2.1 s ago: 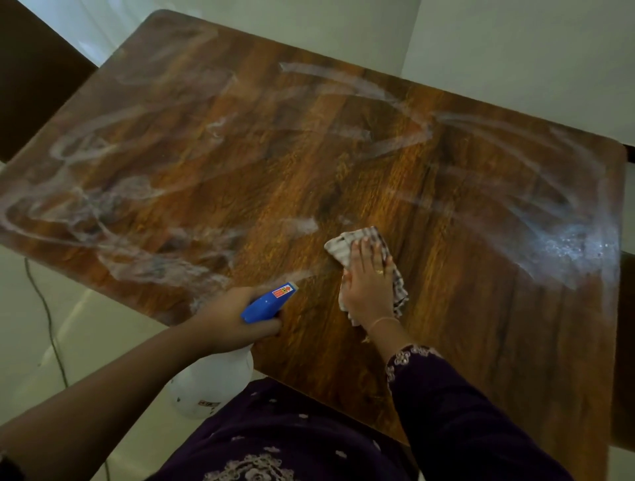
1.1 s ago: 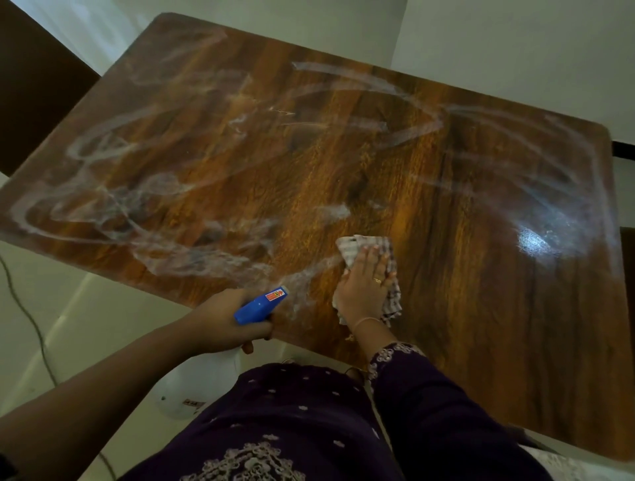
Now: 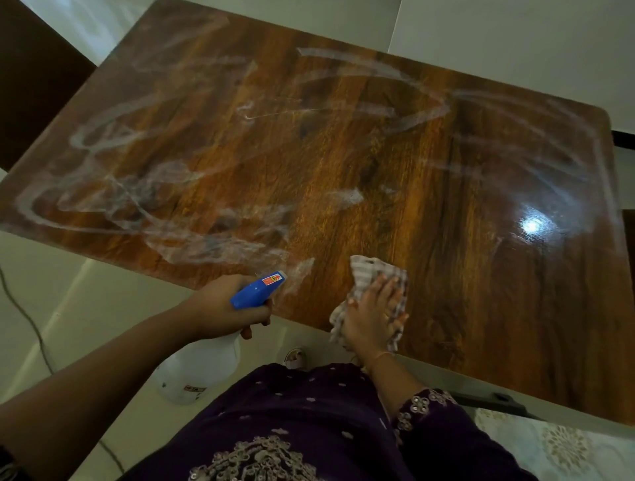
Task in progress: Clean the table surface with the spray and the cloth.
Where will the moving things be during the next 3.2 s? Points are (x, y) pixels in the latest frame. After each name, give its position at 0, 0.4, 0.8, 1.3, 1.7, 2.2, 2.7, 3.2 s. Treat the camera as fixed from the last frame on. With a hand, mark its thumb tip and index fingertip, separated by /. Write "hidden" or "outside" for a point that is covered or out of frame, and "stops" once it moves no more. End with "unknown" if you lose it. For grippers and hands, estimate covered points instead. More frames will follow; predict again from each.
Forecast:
white spray bottle with blue nozzle: (213, 345) (214, 355) (247, 337) (333, 310) (457, 300) (538, 271) (541, 243) (549, 231)
checkered cloth: (371, 303) (310, 292) (426, 278) (452, 300) (523, 304) (587, 289) (594, 261) (599, 261)
left hand: (269, 310)/(267, 311) (272, 321)/(269, 323) (299, 305)/(295, 305) (379, 290)/(376, 287) (499, 284)/(500, 282) (565, 251)/(571, 249) (586, 233)/(572, 229) (600, 218)/(575, 221)
right hand: (353, 296)/(387, 274) (284, 291)/(313, 258) (409, 269)/(434, 247) (431, 297)/(448, 267) (499, 292)/(530, 277) (571, 280)/(590, 258) (572, 252)/(595, 231) (585, 250)/(598, 231)

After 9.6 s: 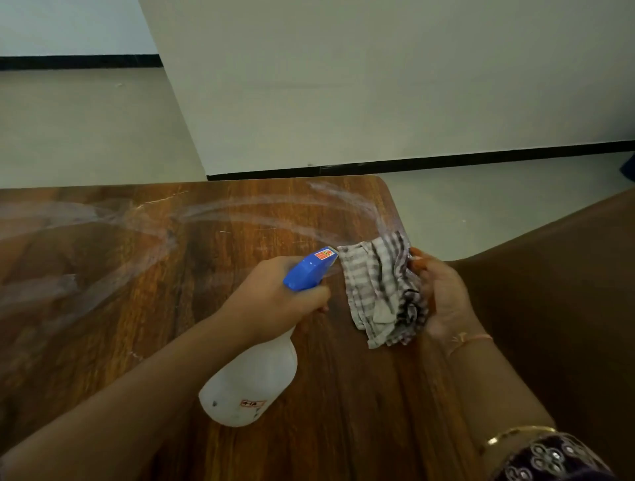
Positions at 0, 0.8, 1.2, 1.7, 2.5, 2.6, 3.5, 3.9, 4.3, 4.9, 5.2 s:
white spray bottle with blue nozzle: (264, 347) (233, 347) (218, 333) (277, 270) (280, 255) (276, 250) (258, 241) (247, 249) (151, 250) (94, 258) (99, 262)
checkered cloth: (383, 290) (368, 257) (314, 272) (393, 273) (395, 258) (396, 248) (335, 206) (306, 224) (306, 208) (188, 243) (220, 216)
left hand: (327, 288)/(318, 295) (285, 278)/(283, 290) (276, 272)/(271, 284) (334, 218)/(331, 220) (334, 201)/(334, 209) (329, 197)/(331, 205) (292, 184)/(293, 198) (280, 191)/(284, 203) (184, 182)/(187, 190) (123, 183)/(111, 192) (134, 187)/(132, 201)
right hand: (410, 260)/(393, 250) (342, 248)/(357, 224) (276, 279)/(278, 246) (367, 263)/(387, 238) (371, 245)/(396, 227) (369, 234)/(395, 217) (305, 198)/(312, 170) (269, 213)/(273, 192) (294, 199)/(293, 177) (155, 212)/(144, 222) (224, 197)/(205, 195)

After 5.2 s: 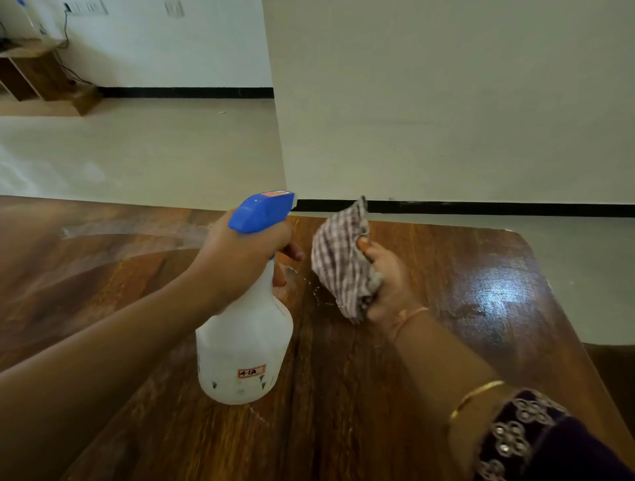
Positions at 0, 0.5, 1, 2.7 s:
white spray bottle with blue nozzle: (248, 309) (268, 320) (288, 325) (180, 313)
checkered cloth: (344, 261) (427, 266) (433, 299) (292, 245)
left hand: (291, 231)/(288, 247) (307, 240)/(312, 250) (329, 248)/(336, 261) (215, 247)/(215, 247)
right hand: (352, 242)/(332, 236) (426, 248)/(418, 236) (433, 287)/(447, 251) (254, 233)/(269, 208)

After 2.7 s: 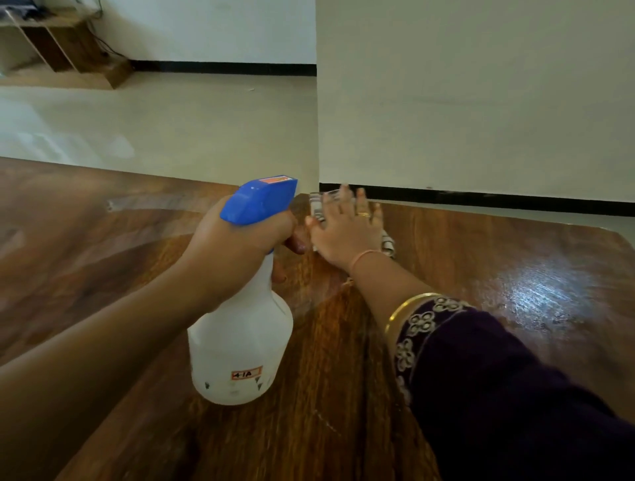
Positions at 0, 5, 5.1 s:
checkered cloth: (349, 232) (524, 307) (526, 315)
right hand: (310, 216)/(326, 190) (527, 213)/(552, 224) (544, 227)/(573, 244)

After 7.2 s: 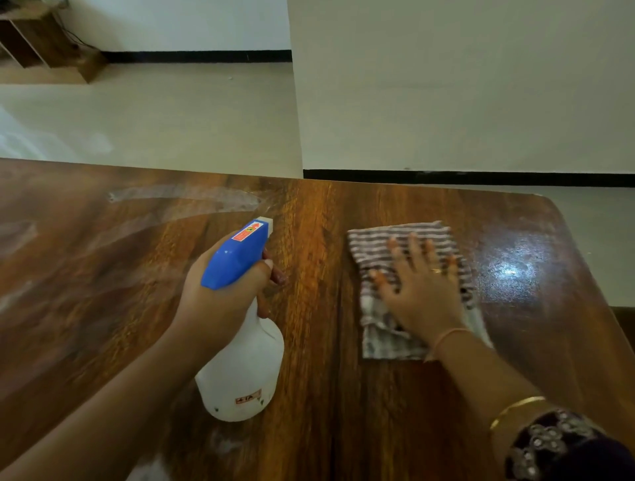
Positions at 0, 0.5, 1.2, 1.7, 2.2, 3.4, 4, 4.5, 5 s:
white spray bottle with blue nozzle: (240, 330) (241, 326) (232, 328) (199, 377) outside outside outside hidden hidden
checkered cloth: (415, 292) (406, 229) (303, 251) (335, 330) outside outside outside outside outside
left hand: (267, 262)/(267, 263) (279, 255)/(277, 258) (262, 255)/(257, 265) (231, 317)/(227, 322) outside outside outside outside unknown
right hand: (377, 273)/(392, 236) (376, 204)/(400, 190) (266, 254)/(260, 222) (288, 322)/(286, 283) outside/(236, 456) outside/(243, 427) outside/(107, 439) outside/(166, 462) outside

